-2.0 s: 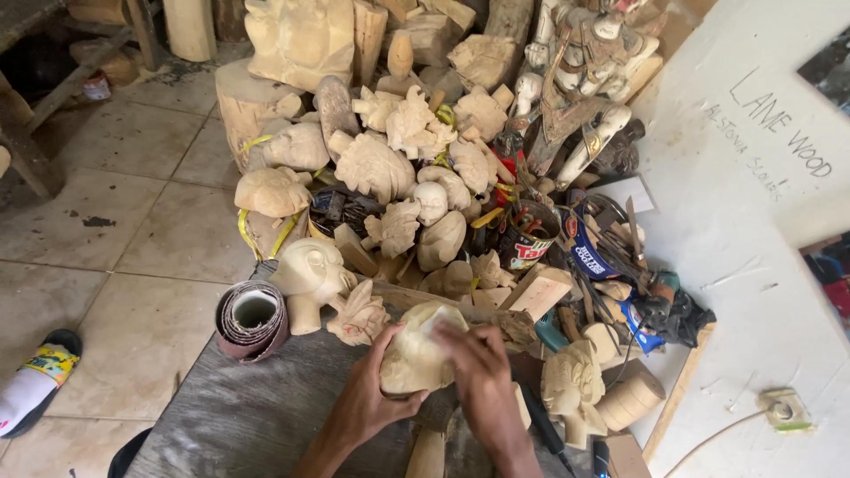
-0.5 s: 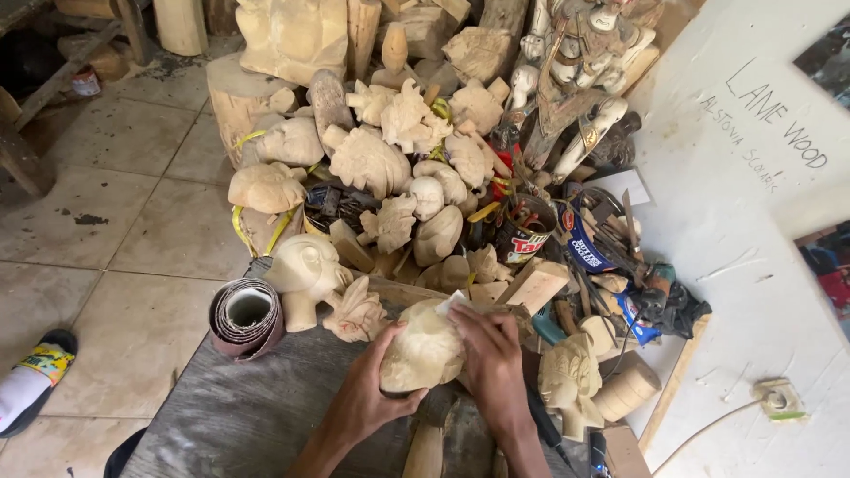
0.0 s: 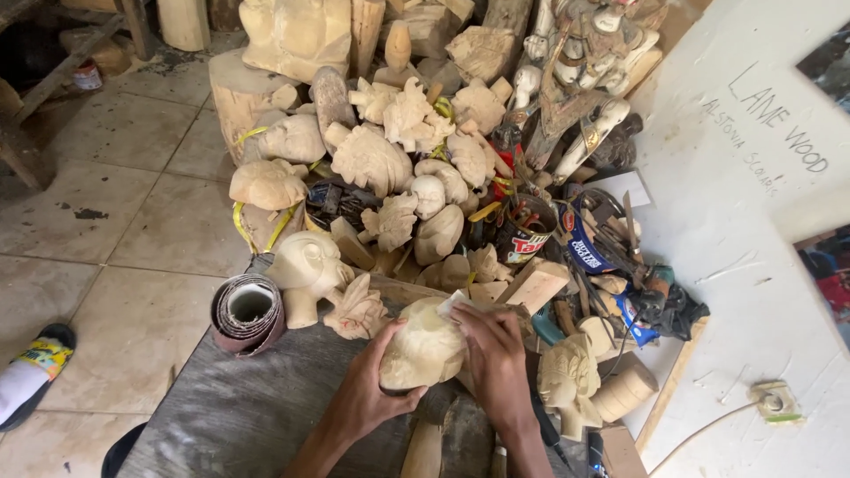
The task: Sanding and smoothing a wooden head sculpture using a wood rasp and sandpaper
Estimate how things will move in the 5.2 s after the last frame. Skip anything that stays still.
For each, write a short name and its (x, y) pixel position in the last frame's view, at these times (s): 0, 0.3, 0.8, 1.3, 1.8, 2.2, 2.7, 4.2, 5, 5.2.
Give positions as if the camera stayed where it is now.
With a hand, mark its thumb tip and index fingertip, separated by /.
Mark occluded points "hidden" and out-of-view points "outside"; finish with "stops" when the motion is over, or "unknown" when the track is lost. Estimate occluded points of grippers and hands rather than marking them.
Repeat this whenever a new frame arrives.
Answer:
small piece of sandpaper: (453, 304) (454, 307) (450, 310) (451, 306) (449, 306) (418, 328) (423, 326) (450, 305) (449, 305) (419, 327)
right hand: (459, 333)/(454, 309) (460, 329)/(452, 311) (455, 336)/(447, 316) (455, 330)/(447, 313) (454, 332)/(448, 312) (437, 352)/(422, 338) (439, 364)/(425, 337) (463, 330)/(452, 312) (458, 336)/(451, 311) (439, 355)/(420, 339)

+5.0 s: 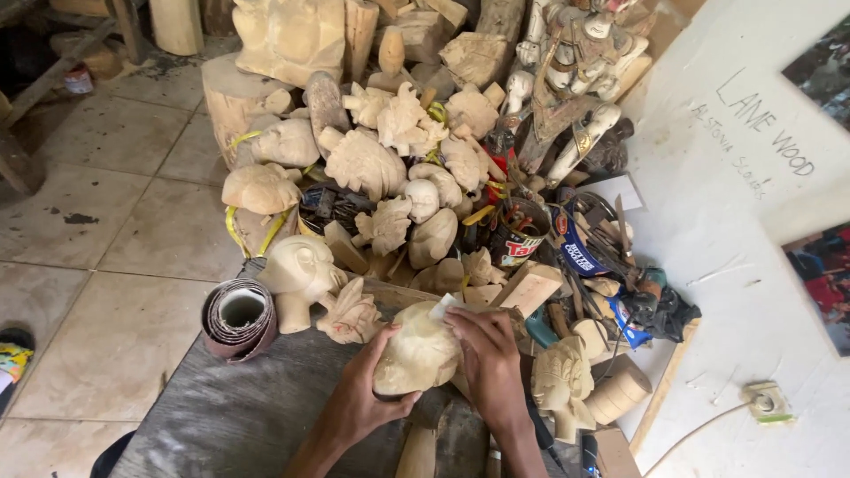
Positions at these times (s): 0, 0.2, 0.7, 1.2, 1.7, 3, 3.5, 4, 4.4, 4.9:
small piece of sandpaper: (445, 308) (415, 330) (417, 330) (418, 330) (442, 314) (448, 308) (415, 328) (428, 321) (433, 324) (425, 332)
left hand: (418, 402)/(401, 328) (418, 404)/(402, 330) (417, 401)/(400, 329) (418, 402)/(402, 333) (418, 404)/(401, 330) (416, 403)/(399, 331) (419, 402)/(399, 331) (432, 391)/(394, 314) (431, 391)/(400, 326) (402, 385)/(382, 320)
right hand: (453, 339)/(446, 314) (435, 359)/(416, 342) (434, 366)/(421, 342) (431, 360)/(417, 344) (451, 343)/(437, 325) (458, 336)/(450, 313) (435, 358)/(420, 338) (408, 391)/(421, 315) (392, 385)/(425, 313) (397, 367)/(414, 319)

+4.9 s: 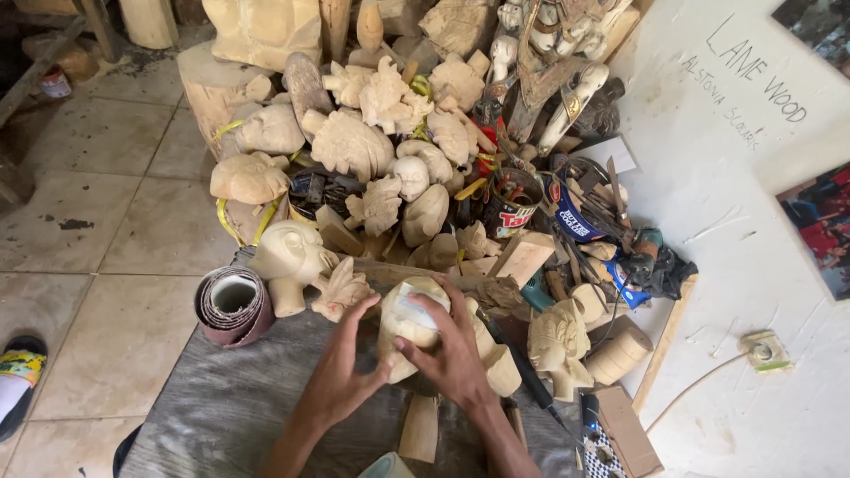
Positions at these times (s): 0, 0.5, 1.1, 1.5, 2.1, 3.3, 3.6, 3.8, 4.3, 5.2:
pale wooden head sculpture: (413, 327) (424, 329) (432, 329) stops
small piece of sandpaper: (418, 308) (432, 317) (425, 311) (445, 301) (438, 294) (454, 303) (458, 310) (444, 300) (438, 299) (450, 308)
left hand: (398, 359)/(375, 299) (412, 332)/(412, 315) (413, 320)/(412, 310) (421, 319)/(442, 299) (413, 311)/(438, 294) (410, 316)/(446, 310) (415, 317)/(444, 314) (404, 314)/(436, 309) (408, 306)/(433, 302) (412, 314)/(440, 313)
right hand: (393, 343)/(407, 296) (406, 354)/(411, 305) (413, 357)/(461, 276) (420, 349)/(483, 275) (417, 350)/(463, 274) (419, 346)/(469, 268) (418, 346)/(457, 274) stops

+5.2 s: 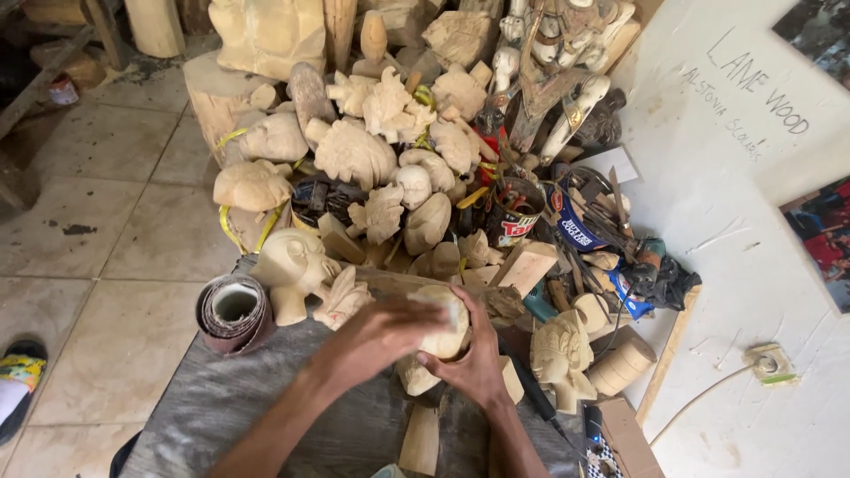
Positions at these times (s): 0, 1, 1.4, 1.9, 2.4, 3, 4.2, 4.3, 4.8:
small piece of sandpaper: (449, 316) (454, 320) (442, 298) (444, 291) (447, 302) (444, 301) (447, 303) (461, 322) (446, 304)
left hand: (410, 322)/(439, 321) (409, 337)/(445, 330) (407, 312)/(432, 304) (403, 313)/(439, 299) (404, 306)/(429, 302) (402, 309)/(425, 312) (405, 312)/(429, 309) (424, 337)/(446, 340) (408, 307)/(425, 312)

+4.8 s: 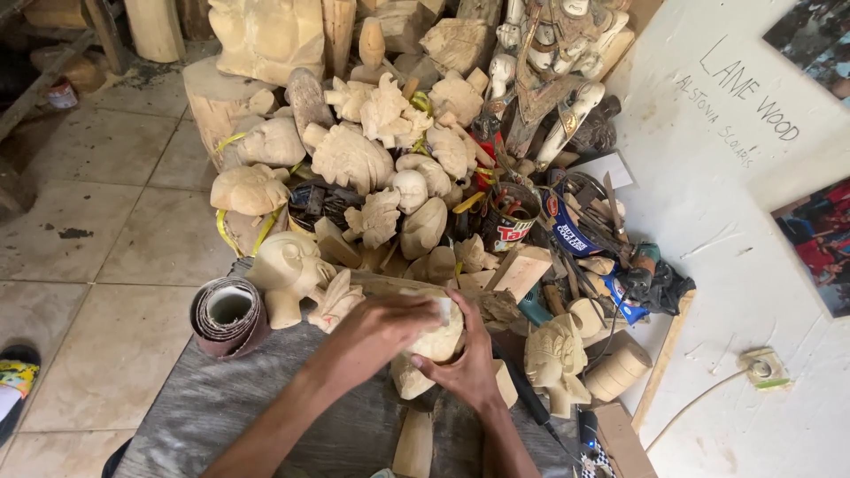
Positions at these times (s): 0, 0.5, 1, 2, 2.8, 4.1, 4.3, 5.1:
small piece of sandpaper: (441, 309) (451, 328) (445, 319) (449, 315) (449, 317) (447, 315) (441, 310) (448, 321)
left hand: (403, 313)/(420, 317) (411, 346)/(441, 339) (400, 342)/(432, 332) (403, 334)/(441, 324) (406, 336)/(437, 330) (403, 329)/(432, 322) (398, 330)/(430, 322) (396, 326)/(427, 325)

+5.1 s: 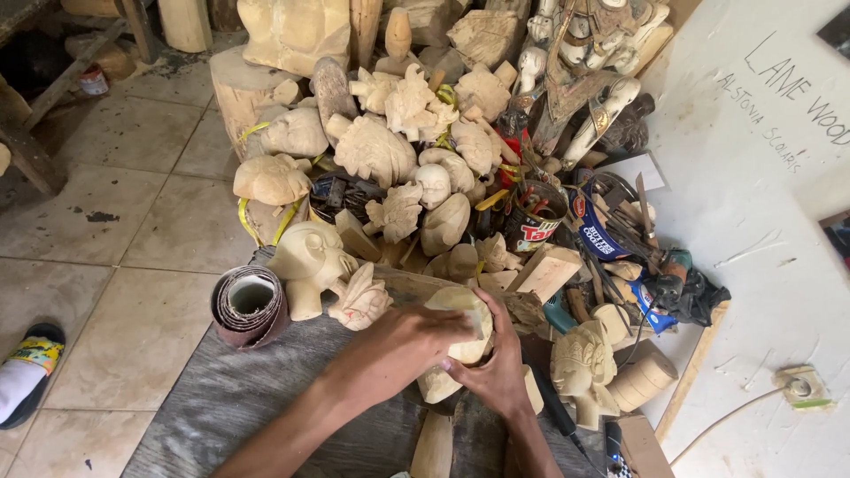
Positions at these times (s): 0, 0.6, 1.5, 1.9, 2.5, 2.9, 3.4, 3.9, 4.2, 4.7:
small piece of sandpaper: (474, 323) (474, 316) (470, 303) (469, 310) (473, 299) (469, 306) (470, 308) (473, 328) (471, 321) (476, 313)
left hand: (420, 325)/(453, 326) (425, 328)/(461, 327) (430, 321)/(459, 311) (422, 320)/(452, 322) (440, 320)/(466, 310) (429, 323)/(449, 321) (429, 326)/(462, 312) (441, 352)/(466, 345) (424, 334)/(458, 325) (424, 320)/(452, 321)

